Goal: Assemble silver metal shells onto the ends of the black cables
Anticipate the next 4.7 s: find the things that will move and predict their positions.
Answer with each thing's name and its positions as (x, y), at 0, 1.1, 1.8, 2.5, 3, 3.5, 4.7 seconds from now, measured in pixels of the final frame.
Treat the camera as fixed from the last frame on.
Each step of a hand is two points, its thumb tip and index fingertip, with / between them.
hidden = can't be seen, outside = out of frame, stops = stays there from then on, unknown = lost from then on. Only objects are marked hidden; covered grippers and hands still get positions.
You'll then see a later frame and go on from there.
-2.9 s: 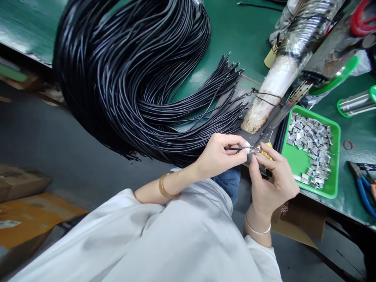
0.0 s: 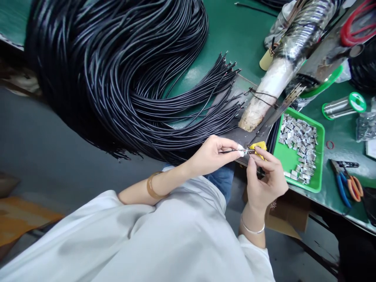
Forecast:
black cable: (228, 151) (230, 146) (232, 176) (204, 103) hidden hidden hidden
black cable: hidden hidden hidden hidden (240, 190) (230, 151) (229, 159)
silver metal shell: (249, 151) (251, 148) (235, 119) (218, 87) hidden hidden hidden
silver metal shell: hidden hidden hidden hidden (280, 158) hidden (249, 154)
left hand: (244, 156)/(245, 155) (248, 151)/(244, 155) (242, 184)/(237, 181) (195, 115)/(201, 107) (243, 198)/(249, 195) (243, 158)/(240, 158) (245, 163)/(243, 164)

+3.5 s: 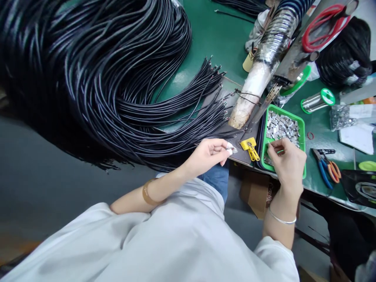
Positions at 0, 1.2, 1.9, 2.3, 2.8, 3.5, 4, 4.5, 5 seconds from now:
black cable: (223, 149) (223, 156) (222, 155) (222, 154) (222, 155) (224, 161) (223, 158) (227, 162) (223, 152)
silver metal shell: hidden (241, 150) (239, 148) (239, 147) (237, 147) (245, 160) (239, 150) (240, 150) (249, 145)
thin solder wire: hidden (251, 134) (249, 137) (249, 137) (247, 137) (239, 147) (247, 138) (249, 137) (251, 137)
left hand: (236, 154)/(233, 154) (238, 158)/(237, 160) (238, 155)/(233, 161) (238, 153)/(231, 158) (237, 156)/(233, 160) (241, 162)/(239, 164) (237, 157)/(237, 160) (238, 160)/(236, 165) (239, 155)/(237, 156)
right hand: (270, 147)/(271, 149) (242, 154)/(241, 155) (239, 153)/(239, 153) (239, 154)/(240, 152) (237, 154)/(238, 152) (251, 156)/(244, 160) (241, 157)/(241, 154) (242, 159)/(242, 157) (256, 157)/(254, 152)

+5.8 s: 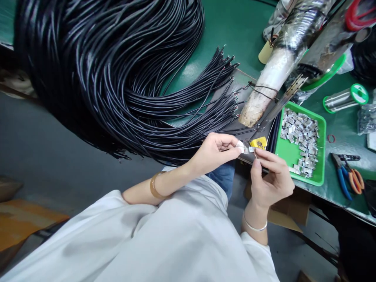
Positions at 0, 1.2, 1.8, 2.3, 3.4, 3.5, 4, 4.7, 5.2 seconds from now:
thin solder wire: hidden (267, 131) (259, 140) (256, 131) (261, 136) (258, 137) (259, 141) (265, 134) (269, 130)
left hand: (246, 153)/(243, 155) (245, 147)/(245, 148) (242, 153)/(241, 156) (246, 153)/(245, 155) (246, 147)/(243, 152) (244, 150)/(244, 154) (245, 157)/(244, 160) (242, 144)/(242, 149) (241, 147)/(244, 149)
right hand: (253, 160)/(256, 162) (249, 151)/(252, 151) (253, 153)/(257, 153) (254, 151)/(258, 151) (246, 155)/(249, 157) (250, 155)/(254, 156) (251, 156)/(254, 156) (248, 152)/(251, 151) (247, 155)/(250, 156)

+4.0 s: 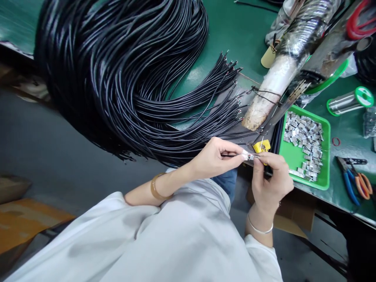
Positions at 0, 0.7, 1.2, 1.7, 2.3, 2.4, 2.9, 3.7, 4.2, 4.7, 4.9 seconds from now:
black cable: (231, 155) (233, 146) (232, 147) (231, 165) hidden hidden hidden hidden hidden hidden hidden
black cable: hidden hidden hidden hidden (234, 148) (236, 160) (230, 149) (234, 159) (233, 156) (233, 154) (231, 152)
silver metal shell: (251, 157) (253, 146) (253, 148) (249, 170) hidden hidden hidden hidden hidden hidden hidden
thin solder wire: (262, 144) (268, 137) (272, 133) (310, 166) hidden hidden hidden (261, 140) (265, 138) stops
left hand: (248, 160)/(247, 163) (245, 147)/(245, 151) (244, 150)/(247, 152) (239, 167)/(240, 173) (235, 150)/(234, 151) (241, 166)/(242, 167) (246, 155)/(244, 154) (255, 166)/(248, 168) (249, 163)/(247, 164) (247, 158)/(242, 161) (249, 159)/(243, 159)
right hand: (254, 159)/(257, 159) (251, 154)/(254, 153) (250, 157)/(253, 159) (318, 208)/(299, 184) (283, 160)/(283, 162) (283, 161)/(283, 163) (287, 157)/(288, 159) (253, 161)/(254, 159) (259, 163)/(259, 157) (249, 163)/(249, 156) (251, 163)/(250, 157)

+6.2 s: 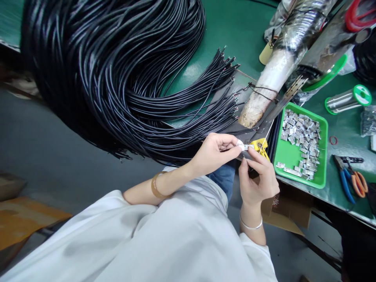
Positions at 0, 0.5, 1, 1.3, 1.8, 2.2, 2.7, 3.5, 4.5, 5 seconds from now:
silver metal shell: (248, 147) (252, 143) (249, 147) (249, 147) (251, 146) (250, 149) (252, 146) (251, 145) (250, 151) (247, 156)
thin solder wire: (269, 132) hidden hidden hidden hidden hidden hidden hidden (257, 141) hidden
left hand: (246, 151)/(242, 154) (246, 144)/(245, 148) (246, 150)/(245, 152) (245, 150)/(244, 153) (245, 147)/(243, 150) (242, 152)/(239, 154) (245, 146)/(242, 150) (245, 148)/(242, 151) (241, 154)/(242, 158) (244, 158)/(242, 163)
right hand: (242, 159)/(245, 161) (248, 151)/(250, 148) (247, 154)/(250, 153) (247, 154)/(249, 153) (247, 153)/(249, 152) (286, 175)/(295, 174) (249, 153)/(252, 156) (248, 150)/(250, 154) (258, 154)/(260, 157) (251, 158)/(251, 157)

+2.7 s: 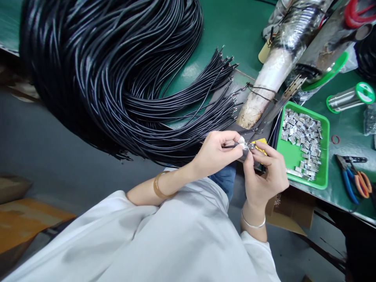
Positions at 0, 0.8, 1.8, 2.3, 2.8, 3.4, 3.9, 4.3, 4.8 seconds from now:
black cable: (230, 146) (230, 145) (231, 151) (226, 154) (227, 149) (228, 145) (228, 150) (219, 173) (217, 155)
silver metal shell: (251, 146) (250, 146) (249, 152) (246, 157) (251, 151) (249, 145) (248, 151) (231, 176) (235, 152)
thin solder wire: hidden hidden (256, 142) hidden hidden hidden (262, 135) (292, 142) (320, 149)
left hand: (244, 147)/(241, 151) (244, 149)/(241, 152) (240, 155)/(241, 159) (243, 159)/(241, 165) (246, 156)/(240, 157) (246, 148)/(240, 150) (242, 154)/(237, 157) (225, 176)/(221, 181) (230, 157)/(223, 164)
right hand: (248, 154)/(251, 157) (247, 151)/(248, 155) (258, 155)/(260, 158) (250, 159)/(250, 158) (254, 159)/(258, 158) (247, 153)/(249, 152) (254, 160)/(256, 158) unknown

